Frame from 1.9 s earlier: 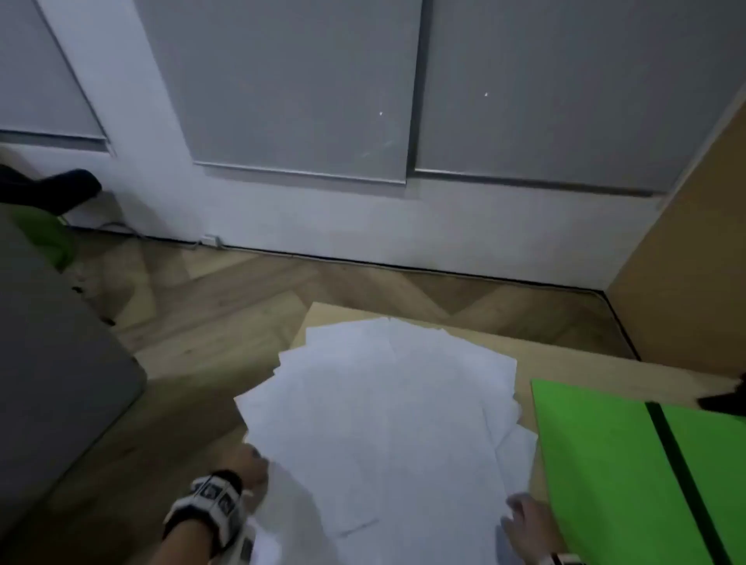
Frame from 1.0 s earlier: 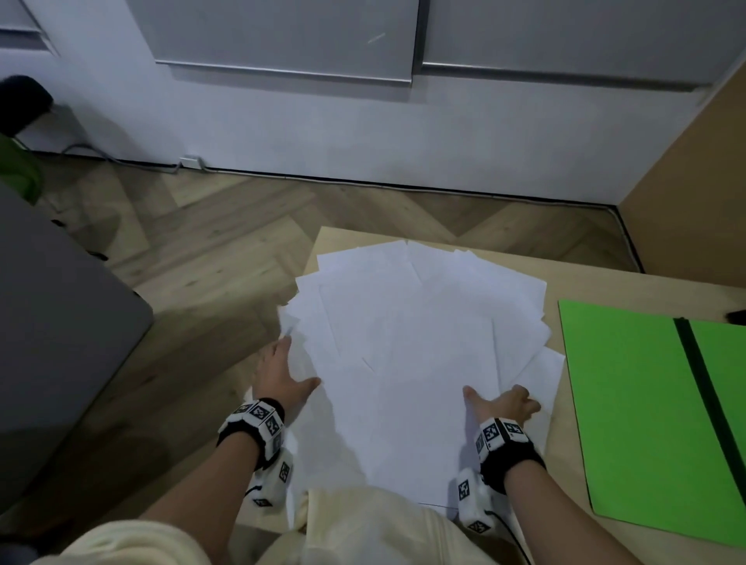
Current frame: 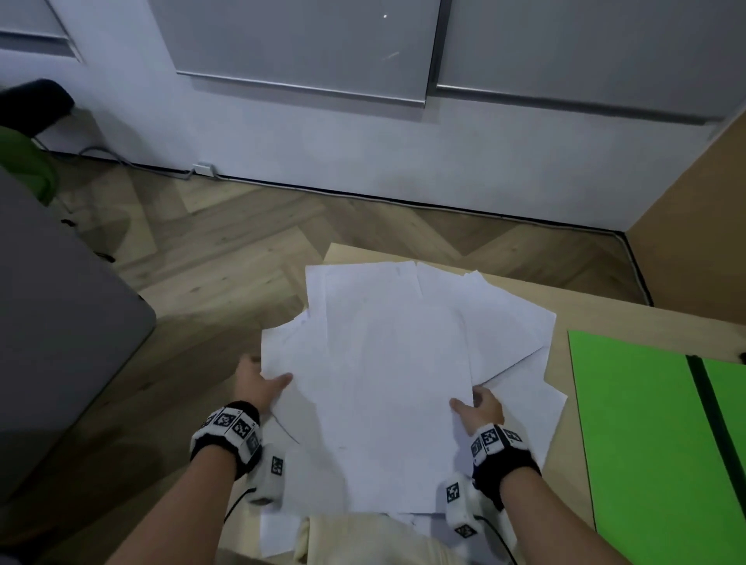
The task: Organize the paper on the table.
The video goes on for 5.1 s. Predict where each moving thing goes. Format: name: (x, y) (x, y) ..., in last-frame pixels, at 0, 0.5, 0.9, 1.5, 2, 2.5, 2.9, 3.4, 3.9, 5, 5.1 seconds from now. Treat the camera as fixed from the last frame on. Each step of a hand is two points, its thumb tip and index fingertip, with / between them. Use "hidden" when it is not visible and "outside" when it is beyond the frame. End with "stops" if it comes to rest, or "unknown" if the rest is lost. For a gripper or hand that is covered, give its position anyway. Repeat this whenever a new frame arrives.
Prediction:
stack of white paper sheets: (396, 384) (399, 392) (406, 393) (410, 396) (410, 400) (412, 397) (426, 383) (429, 386) (419, 396) (442, 377) (438, 374)
left hand: (290, 378)/(262, 359) (286, 361)/(281, 370) (324, 399)/(311, 393) (323, 405)/(313, 388) (318, 387)/(314, 381) (352, 393)/(347, 385) (319, 382)/(303, 380) (327, 386)/(327, 372) (311, 375)/(308, 380) (363, 360)/(350, 360) (367, 360)/(346, 358)
right hand: (454, 403)/(468, 393) (465, 428)/(463, 417) (486, 408)/(488, 387) (520, 444)/(558, 441) (502, 433)/(506, 439) (481, 410)/(494, 404) (505, 426)/(511, 423) (489, 419)/(518, 423) (481, 444)/(500, 458) (520, 419)/(521, 419) (513, 414)/(517, 415)

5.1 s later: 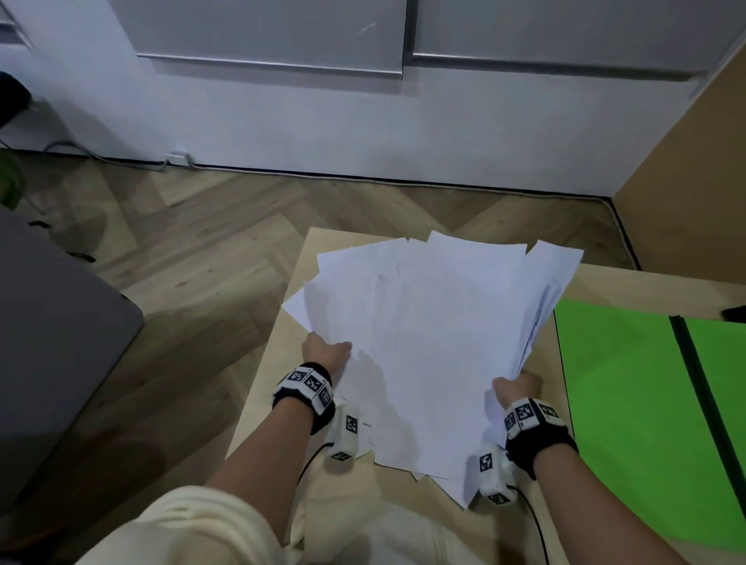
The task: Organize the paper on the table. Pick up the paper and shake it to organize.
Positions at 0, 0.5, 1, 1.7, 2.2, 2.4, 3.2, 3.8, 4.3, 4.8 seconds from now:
stack of white paper sheets: (424, 353) (424, 344) (416, 367) (399, 373) (401, 384) (400, 386) (466, 179) (466, 227) (461, 255) (449, 257)
left hand: (352, 344)/(331, 343) (344, 338)/(329, 339) (345, 348)/(332, 352) (328, 346)/(313, 349) (324, 351)/(310, 360) (335, 353)/(319, 355) (343, 249)/(338, 230) (373, 269)/(377, 244) (374, 275)/(366, 244) (374, 265)/(360, 237)
right hand: (500, 387)/(504, 388) (472, 367)/(504, 368) (464, 391)/(476, 387) (459, 366)/(467, 350) (445, 398)/(468, 389) (442, 376)/(478, 371) (536, 273)/(550, 261) (514, 288)/(533, 281) (514, 297)/(530, 298) (509, 305)/(518, 302)

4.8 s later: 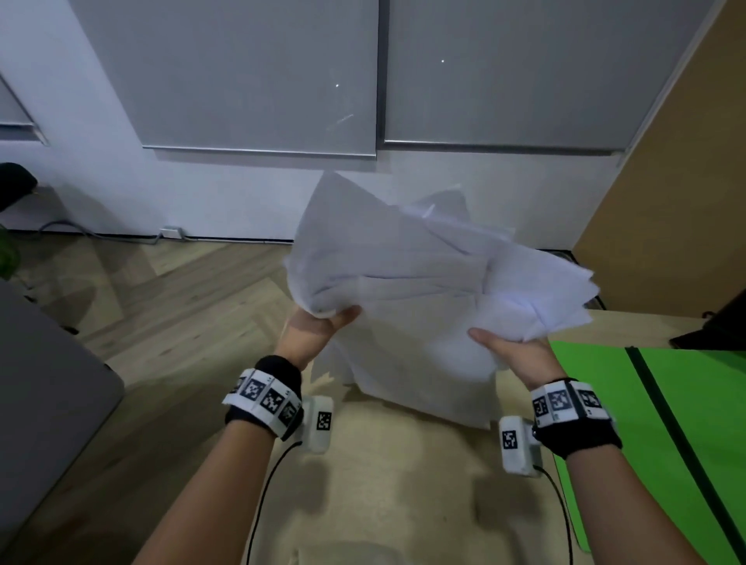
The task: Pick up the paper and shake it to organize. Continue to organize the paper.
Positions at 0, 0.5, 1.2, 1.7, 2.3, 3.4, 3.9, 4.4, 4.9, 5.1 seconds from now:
stack of white paper sheets: (420, 297) (441, 265) (416, 305) (406, 300) (408, 302) (416, 357) (414, 440) stops
left hand: (357, 306)/(345, 285) (359, 296)/(355, 284) (368, 331)/(360, 303) (353, 318)/(352, 289) (304, 302)/(328, 292) (352, 342)/(349, 327) (331, 413)/(327, 408) (322, 403)/(325, 408) (352, 389)/(338, 382) (353, 407)/(327, 396)
right hand: (472, 335)/(481, 332) (501, 283)/(520, 306) (463, 338)/(470, 328) (469, 333)/(476, 310) (466, 342)/(476, 338) (475, 326)/(481, 333) (481, 409)/(493, 417) (490, 491)/(495, 484) (457, 432)/(484, 427) (459, 438)/(483, 440)

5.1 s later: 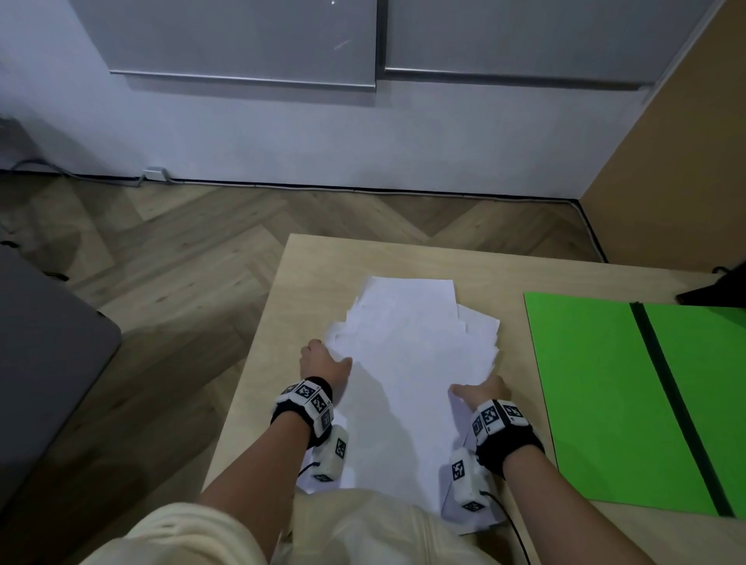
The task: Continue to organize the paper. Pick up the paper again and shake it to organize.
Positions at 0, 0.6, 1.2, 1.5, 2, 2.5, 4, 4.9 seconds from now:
stack of white paper sheets: (406, 394) (407, 398) (403, 379) (418, 284) (419, 252) (436, 239) (408, 260) (406, 290)
left hand: (346, 360)/(320, 349) (350, 378)/(338, 369) (349, 373)/(343, 366) (365, 313)/(355, 296) (364, 272)/(360, 239) (340, 215)/(373, 219) (364, 257)/(351, 229) (357, 194)/(331, 251)
right hand: (453, 391)/(477, 393) (445, 401)/(472, 378) (438, 388)/(459, 379) (470, 319)/(479, 304) (460, 289)/(469, 276) (486, 272)/(494, 271) (453, 290)/(459, 267) (447, 307)/(455, 279)

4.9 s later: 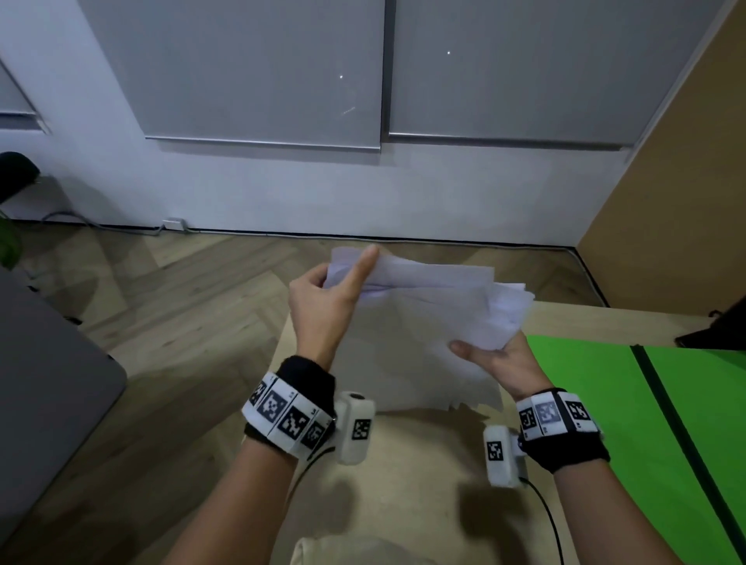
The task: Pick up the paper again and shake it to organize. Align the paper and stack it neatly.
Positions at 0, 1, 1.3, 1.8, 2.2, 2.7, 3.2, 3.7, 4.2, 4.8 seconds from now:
stack of white paper sheets: (414, 330) (407, 344) (411, 351) (392, 342) (400, 308) (398, 353) (398, 351) (397, 346) (398, 353) (404, 352)
left hand: (372, 246)/(347, 294) (380, 296)/(364, 260) (374, 308)/(358, 307) (311, 304)/(312, 313) (315, 307)/(318, 306) (326, 345)/(320, 337) (325, 323)/(318, 328) (324, 298)/(313, 317) (323, 296)/(312, 312) (347, 324)/(332, 316)
right hand: (452, 346)/(459, 320) (446, 292)/(468, 316) (443, 307)/(459, 319) (485, 375)/(488, 357) (480, 335)/(481, 337) (465, 359)/(472, 351) (471, 329)/(478, 322) (476, 322)/(480, 304) (484, 327)/(489, 324) (468, 354)/(472, 347)

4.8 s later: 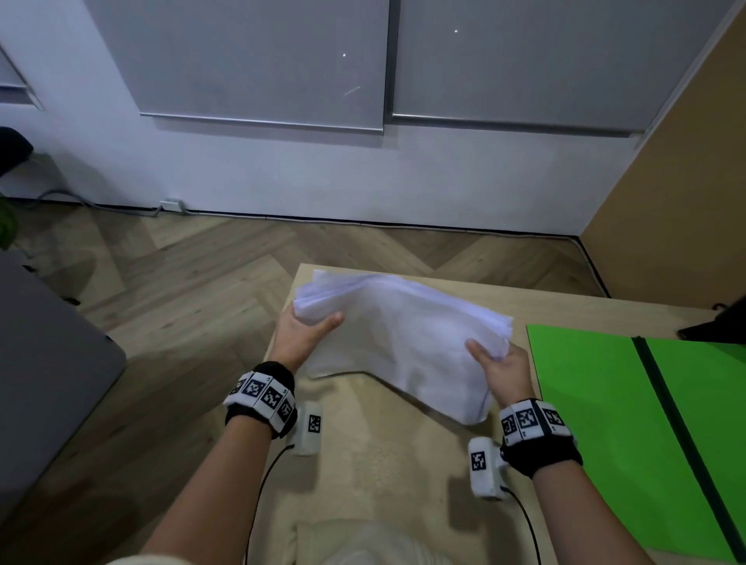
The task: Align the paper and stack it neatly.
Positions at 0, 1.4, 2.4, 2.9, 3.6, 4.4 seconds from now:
left hand: (345, 311)/(330, 302) (316, 292)/(313, 300) (332, 298)/(311, 282) (307, 296)/(307, 300) (338, 326)/(328, 291) (318, 352)/(331, 322)
right hand: (468, 343)/(472, 337) (457, 352)/(475, 332) (478, 325)/(480, 333) (463, 357)/(471, 341) (478, 336)/(486, 338) (463, 362)/(474, 331)

